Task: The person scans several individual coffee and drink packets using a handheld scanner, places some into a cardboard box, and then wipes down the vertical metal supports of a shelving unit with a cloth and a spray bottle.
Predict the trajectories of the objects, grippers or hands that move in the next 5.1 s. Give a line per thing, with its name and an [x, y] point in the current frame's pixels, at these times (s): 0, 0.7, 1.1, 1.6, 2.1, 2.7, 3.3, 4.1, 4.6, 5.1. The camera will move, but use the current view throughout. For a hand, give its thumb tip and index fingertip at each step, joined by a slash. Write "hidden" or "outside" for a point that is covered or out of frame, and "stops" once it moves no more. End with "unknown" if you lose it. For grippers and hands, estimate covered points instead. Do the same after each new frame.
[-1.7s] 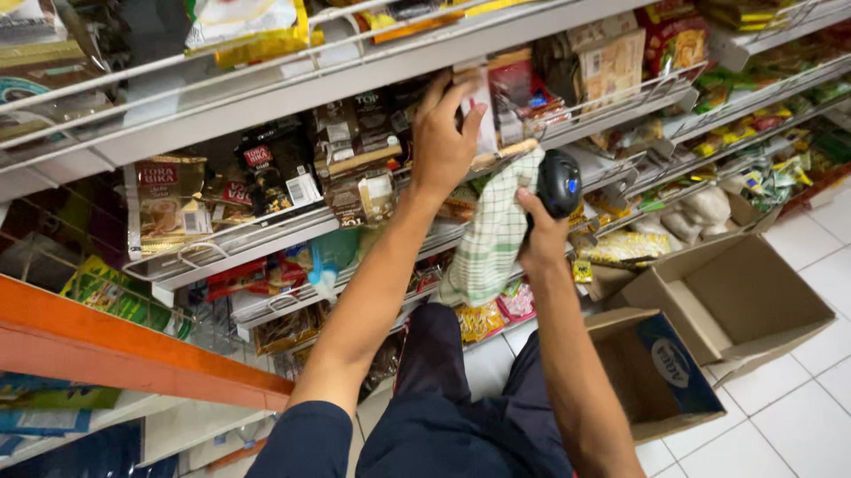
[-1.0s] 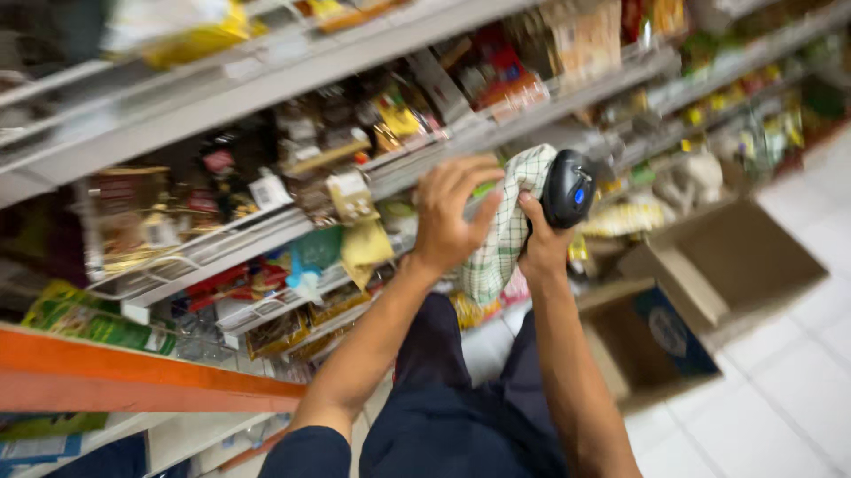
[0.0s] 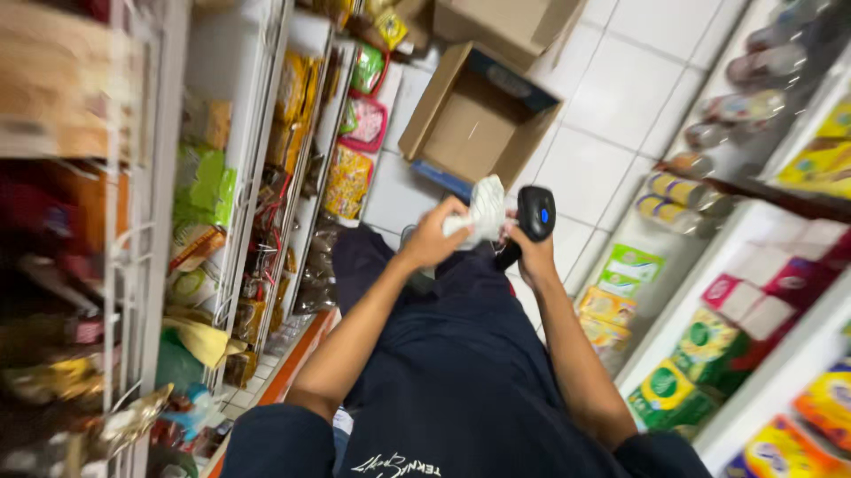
black handheld barcode scanner: [535, 215] [539, 103] [448, 91] [336, 198] [332, 236] [295, 245] [269, 238] [322, 263] stops
white and green checked cloth: [481, 212] [487, 138] [409, 160] [299, 295] [341, 314] [329, 287] [280, 280] [314, 293] stops
teal spray bottle: [179, 378] [179, 378] [179, 378] [179, 378] [179, 378] [179, 378] [179, 378] [179, 378] [179, 378] [52, 306]
yellow cloth: [203, 341] [203, 341] [203, 341] [203, 341] [203, 341] [203, 341] [203, 341] [203, 341] [21, 269] [50, 321]
left hand: [470, 228]/[464, 218] [512, 121]/[502, 76] [369, 164]/[358, 131] [277, 382]/[259, 375] [282, 385]/[284, 377] [252, 365]/[262, 360] [226, 350]/[230, 348] [139, 368]/[128, 381] [17, 358]/[27, 360] outside/[5, 453]
right hand: [510, 227]/[514, 215] [528, 108]/[534, 86] [401, 161]/[411, 133] [302, 295]/[305, 285] [292, 317]/[295, 297] [243, 333]/[245, 310] [220, 327]/[201, 312] [133, 308]/[135, 295] outside/[8, 300] [7, 369]/[23, 352]

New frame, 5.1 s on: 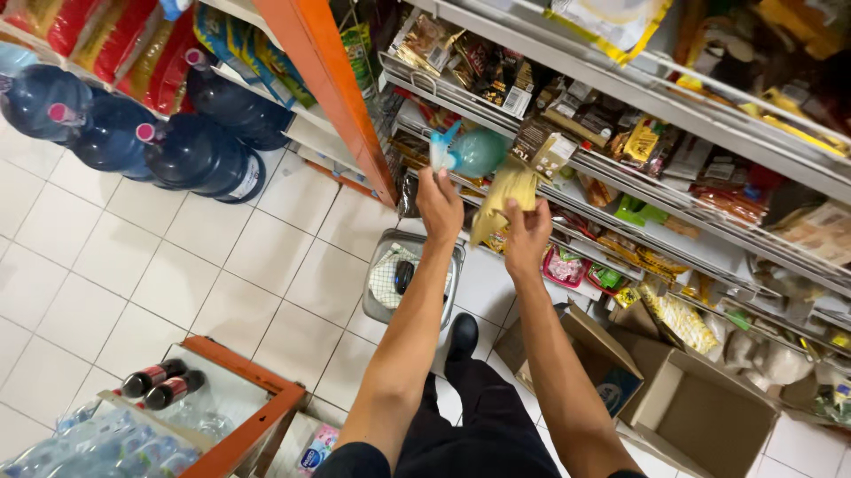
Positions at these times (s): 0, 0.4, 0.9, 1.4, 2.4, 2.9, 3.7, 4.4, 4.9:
teal spray bottle: [469, 151] [400, 270] [268, 467] outside outside outside [144, 438] hidden hidden
yellow cloth: [507, 197] [494, 219] [420, 269] [403, 313] [366, 346] [425, 320] [434, 201] outside outside
left hand: [444, 170]/[442, 171] [377, 245]/[376, 241] [264, 365]/[298, 323] [267, 433]/[283, 408] [309, 378]/[312, 367] [283, 413]/[294, 379] [281, 285]/[236, 275] [206, 20]/outside outside
right hand: [514, 202]/[518, 208] [528, 252]/[529, 232] [453, 259]/[442, 242] [400, 329]/[369, 306] [350, 418]/[374, 368] [431, 316]/[433, 309] [407, 255]/[416, 231] [445, 5]/outside outside

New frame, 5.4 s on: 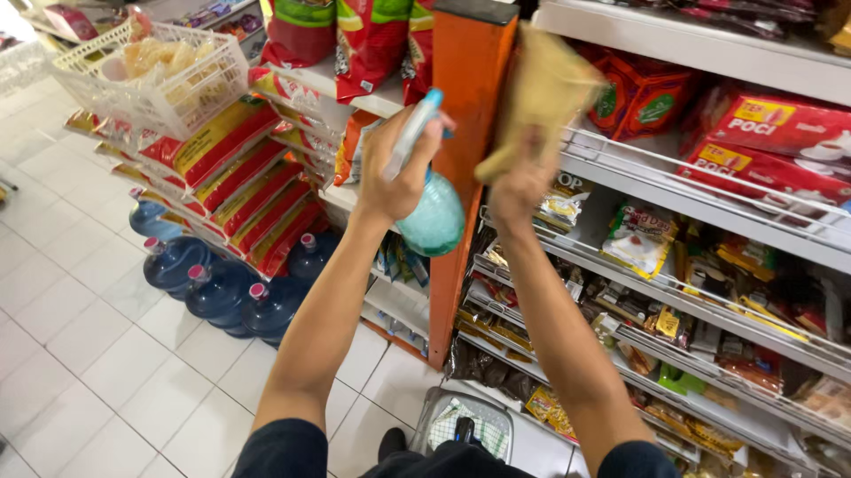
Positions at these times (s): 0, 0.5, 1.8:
teal spray bottle: [429, 202] [435, 219] [414, 296]
yellow cloth: [543, 100] [599, 127] [521, 220]
left hand: [437, 125]/[444, 130] [460, 138]/[465, 147] [421, 234]/[443, 224]
right hand: [533, 124]/[542, 89] [592, 168]/[607, 131] [506, 234]/[499, 215]

